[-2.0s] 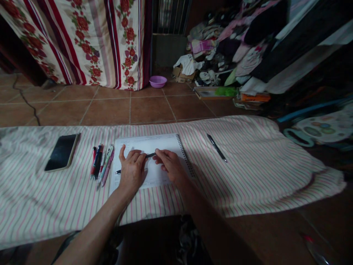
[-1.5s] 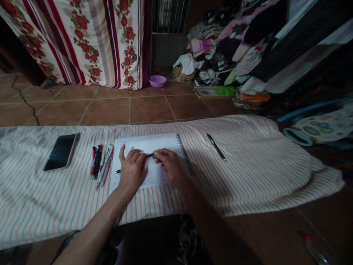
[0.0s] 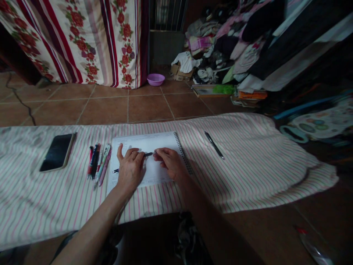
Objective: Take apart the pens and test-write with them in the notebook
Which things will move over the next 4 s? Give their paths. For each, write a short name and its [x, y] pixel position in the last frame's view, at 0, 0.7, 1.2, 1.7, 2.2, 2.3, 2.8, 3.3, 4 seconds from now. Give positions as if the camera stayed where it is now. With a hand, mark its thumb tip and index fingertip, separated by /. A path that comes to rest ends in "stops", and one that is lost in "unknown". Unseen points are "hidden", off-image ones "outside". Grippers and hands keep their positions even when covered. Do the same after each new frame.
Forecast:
small metal pen tip cone: [155, 152] [161, 149] [163, 146] stops
right hand: [156, 149]/[155, 153] [162, 146]/[160, 148] [164, 145]/[162, 144] [166, 147]/[164, 146] [169, 147]/[165, 144] [169, 146]/[166, 142] [168, 148]/[164, 144] stops

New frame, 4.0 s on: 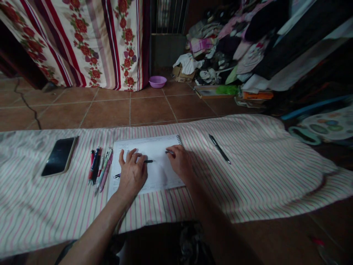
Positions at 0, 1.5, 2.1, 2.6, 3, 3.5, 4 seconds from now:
small metal pen tip cone: [167, 152] [162, 149] [159, 150] [155, 152] stops
left hand: [143, 164]/[148, 158] [149, 161]/[154, 158] [147, 160]/[152, 157] [151, 158]/[152, 154] stops
right hand: [169, 153]/[166, 150] [163, 151]/[161, 149] [160, 152]/[159, 149] [156, 155]/[156, 152] [155, 157]/[154, 153] [154, 158]/[152, 155] [156, 155]/[155, 152]

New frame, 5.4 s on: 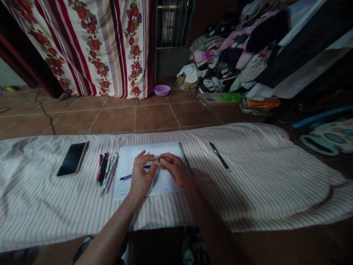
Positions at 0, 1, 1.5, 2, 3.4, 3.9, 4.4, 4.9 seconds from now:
small metal pen tip cone: [158, 159] [167, 158] [167, 161] [168, 161] [168, 156] [165, 157] [162, 160] [162, 160]
left hand: [156, 162]/[157, 161] [149, 166]/[150, 164] [149, 166]/[150, 165] [152, 167]/[153, 165] [154, 167]/[156, 166] [155, 165]/[157, 163] [160, 163]/[160, 162] [160, 164]/[161, 163]
right hand: [160, 160]/[158, 158] [168, 157]/[166, 157] [167, 159]/[165, 160] [169, 160]/[166, 160] [169, 156]/[168, 152] [166, 157]/[166, 155] [163, 159]/[163, 157] [162, 161]/[163, 157]

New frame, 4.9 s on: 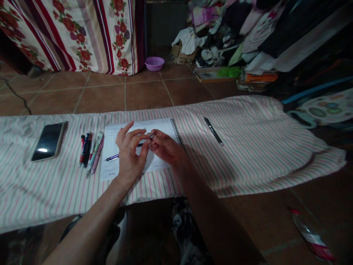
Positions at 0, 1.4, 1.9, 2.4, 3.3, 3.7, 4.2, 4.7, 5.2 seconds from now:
small metal pen tip cone: [151, 136] [160, 138] [160, 137] [162, 138] stops
left hand: [148, 141]/[149, 139] [124, 142]/[126, 142] [119, 144]/[122, 144] [120, 144]/[123, 144] [122, 144]/[124, 144] [121, 145]/[124, 144] [116, 144]/[119, 143] [118, 144]/[121, 143] [123, 146]/[126, 145]
right hand: [151, 137]/[153, 133] [161, 137]/[159, 137] [164, 137]/[160, 137] [166, 136]/[161, 134] [169, 136]/[163, 134] [149, 141]/[145, 140] [141, 144]/[139, 141] [139, 147]/[136, 143] [140, 146]/[137, 145]

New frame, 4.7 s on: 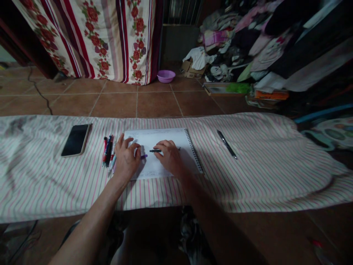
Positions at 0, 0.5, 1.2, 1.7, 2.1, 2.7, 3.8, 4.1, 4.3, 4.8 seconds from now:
left hand: [139, 147]/[140, 146] [143, 150]/[145, 149] [148, 152]/[150, 149] [149, 152]/[151, 150] [149, 152]/[152, 150] [152, 151]/[153, 150] [153, 150]/[154, 149] stops
right hand: [155, 152]/[153, 148] [157, 151]/[154, 150] [156, 150]/[154, 149] [156, 152]/[154, 150] [156, 152]/[154, 151] [159, 150]/[156, 144] [157, 143]/[158, 148] stops

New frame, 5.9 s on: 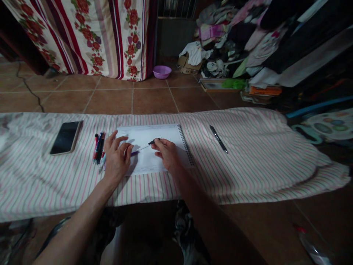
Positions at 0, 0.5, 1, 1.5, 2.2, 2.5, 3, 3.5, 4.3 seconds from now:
left hand: [131, 147]/[132, 147] [135, 155]/[135, 152] [131, 151]/[135, 149] [133, 152]/[139, 150] stops
right hand: [154, 139]/[154, 143] [157, 138]/[156, 140] [159, 137]/[158, 137] [159, 137]/[158, 139] [157, 139]/[159, 138] [157, 139]/[159, 136] [157, 138]/[158, 137] [156, 140]/[158, 140] [152, 143]/[149, 144]

